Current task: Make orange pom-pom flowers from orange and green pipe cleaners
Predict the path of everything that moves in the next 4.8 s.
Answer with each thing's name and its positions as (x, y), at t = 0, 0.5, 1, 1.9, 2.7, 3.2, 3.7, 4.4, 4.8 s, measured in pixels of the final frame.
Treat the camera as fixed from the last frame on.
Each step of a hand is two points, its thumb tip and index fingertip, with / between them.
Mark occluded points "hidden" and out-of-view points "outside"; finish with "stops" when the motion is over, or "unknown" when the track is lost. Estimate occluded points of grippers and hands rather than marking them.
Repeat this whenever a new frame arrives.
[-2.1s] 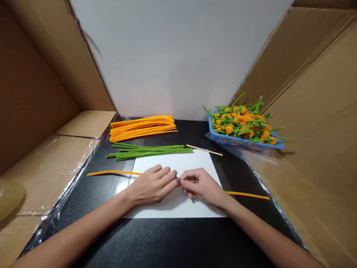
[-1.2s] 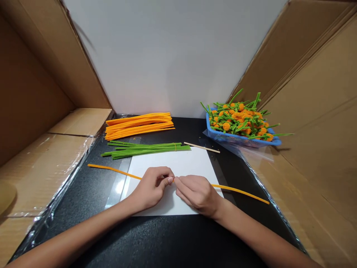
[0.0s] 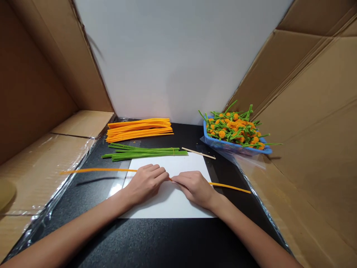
long joined orange pipe cleaner: (170, 179) (171, 180) (173, 179) (144, 142) (113, 156) (115, 155) (114, 155) (101, 251) (103, 250)
thin wooden stick: (199, 153) (199, 153) (199, 153) (210, 156) (184, 159) (187, 166) (214, 178) (214, 182) (179, 177)
left hand: (163, 175)/(164, 181) (162, 178)/(168, 180) (161, 176)/(168, 178) (140, 143)/(143, 141) (167, 167)/(172, 160) (170, 172)/(174, 172) (169, 181)/(171, 185) (172, 180)/(178, 177) (168, 176)/(174, 176)
right hand: (174, 182)/(172, 185) (174, 182)/(171, 183) (183, 166)/(178, 166) (203, 162)/(202, 163) (186, 161)/(177, 163) (185, 164)/(183, 175) (174, 188)/(180, 191) (179, 176)/(174, 182) (177, 178)/(170, 181)

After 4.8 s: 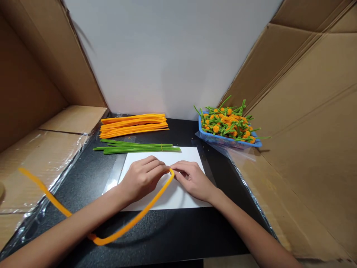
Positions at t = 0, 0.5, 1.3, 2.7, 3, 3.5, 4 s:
long joined orange pipe cleaner: (100, 241) (109, 256) (113, 240) (194, 222) (242, 208) (214, 169) (214, 165)
thin wooden stick: (174, 170) (176, 171) (189, 150) (176, 178) (177, 166) (170, 140) (188, 174)
left hand: (163, 170)/(169, 170) (165, 170)/(170, 169) (169, 167)/(168, 169) (168, 179)/(168, 180) (161, 171)/(163, 170) (156, 155)/(156, 155) (164, 172)/(164, 177)
right hand: (172, 171)/(165, 174) (166, 176)/(168, 176) (173, 168)/(173, 169) (172, 170)/(170, 176) (182, 157)/(184, 162) (159, 154)/(156, 161) (166, 175)/(168, 183)

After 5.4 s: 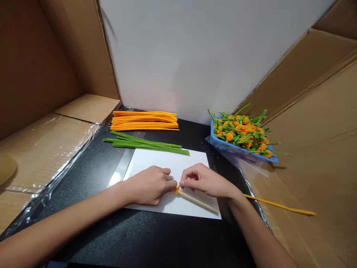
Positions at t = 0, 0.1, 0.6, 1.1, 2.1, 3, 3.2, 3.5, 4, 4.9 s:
long joined orange pipe cleaner: (251, 197) (248, 198) (234, 200) (218, 187) (175, 180) (173, 163) (173, 176) (174, 172) (174, 164) (172, 155)
thin wooden stick: (195, 200) (194, 193) (186, 159) (182, 163) (192, 190) (193, 161) (196, 186) (180, 174) (194, 165) (187, 152)
left hand: (165, 189)/(167, 192) (162, 186)/(167, 187) (166, 155)/(162, 172) (167, 164)/(166, 169) (171, 178)/(161, 186) (171, 157)/(163, 170) (174, 172)/(158, 180) (169, 169)/(161, 178) (171, 159)/(160, 171) (166, 153)/(159, 166)
right hand: (178, 186)/(184, 192) (178, 182)/(184, 190) (174, 167)/(172, 176) (174, 172)/(178, 182) (176, 178)/(180, 186) (174, 166)/(172, 173) (177, 176)/(182, 184) (178, 172)/(180, 180) (177, 167)/(174, 174) (178, 162)/(173, 163)

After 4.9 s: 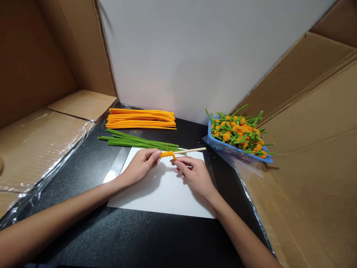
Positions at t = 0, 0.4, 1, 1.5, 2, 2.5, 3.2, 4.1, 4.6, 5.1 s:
long joined orange pipe cleaner: (168, 154) (171, 180) (170, 157) (170, 171) (170, 159) (172, 170) (173, 169) (168, 152) (170, 179) (168, 159)
thin wooden stick: (183, 152) (187, 188) (183, 156) (178, 173) (182, 158) (179, 171) (189, 169) (178, 151) (181, 185) (175, 160)
left hand: (162, 152)/(154, 165) (166, 174)/(153, 181) (164, 154)/(158, 165) (161, 170)/(155, 176) (164, 155)/(154, 166) (164, 171)/(156, 178) (167, 166)/(153, 175) (161, 151)/(154, 161) (162, 174)/(150, 180) (159, 156)/(153, 165)
right hand: (174, 162)/(169, 163) (178, 174)/(179, 180) (174, 162)/(170, 168) (179, 169)/(179, 176) (173, 165)/(171, 170) (179, 169)/(179, 173) (180, 164)/(182, 172) (175, 161)/(178, 161) (179, 176)/(181, 178) (174, 166)/(175, 171)

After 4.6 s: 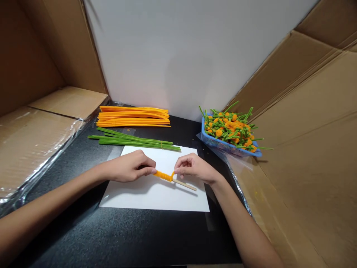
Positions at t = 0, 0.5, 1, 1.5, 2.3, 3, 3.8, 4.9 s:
long joined orange pipe cleaner: (165, 176) (163, 157) (167, 159) (165, 154) (167, 151) (167, 155) (175, 174) (170, 155)
thin wooden stick: (176, 182) (170, 157) (179, 159) (173, 154) (175, 151) (172, 156) (185, 174) (177, 155)
left hand: (156, 172)/(144, 178) (153, 154)/(148, 163) (159, 157)/(147, 166) (156, 153)/(146, 162) (155, 150)/(146, 163) (154, 157)/(148, 165) (164, 173)/(147, 180) (159, 154)/(146, 165)
right hand: (173, 172)/(176, 174) (168, 163)/(170, 168) (171, 162)/(170, 168) (172, 159)/(171, 166) (175, 160)/(171, 166) (179, 162)/(178, 171) (183, 170)/(185, 172) (180, 161)/(178, 168)

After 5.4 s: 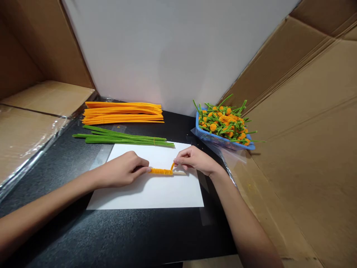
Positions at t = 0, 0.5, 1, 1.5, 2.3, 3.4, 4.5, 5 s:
long joined orange pipe cleaner: (163, 172) (163, 155) (162, 163) (159, 145) (160, 165) (160, 157) (159, 147) (160, 148)
thin wooden stick: (168, 173) (170, 155) (166, 163) (163, 144) (164, 165) (163, 157) (161, 146) (163, 147)
left hand: (150, 169)/(138, 177) (151, 154)/(138, 165) (148, 161)/(139, 169) (147, 147)/(138, 159) (145, 166)/(138, 173) (140, 160)/(139, 165) (141, 152)/(139, 157) (145, 154)/(134, 163)
right hand: (173, 161)/(174, 167) (171, 160)/(170, 165) (176, 158)/(177, 162) (173, 151)/(172, 149) (173, 160)/(177, 164) (173, 152)/(175, 158) (174, 147)/(172, 149) (173, 147)/(173, 144)

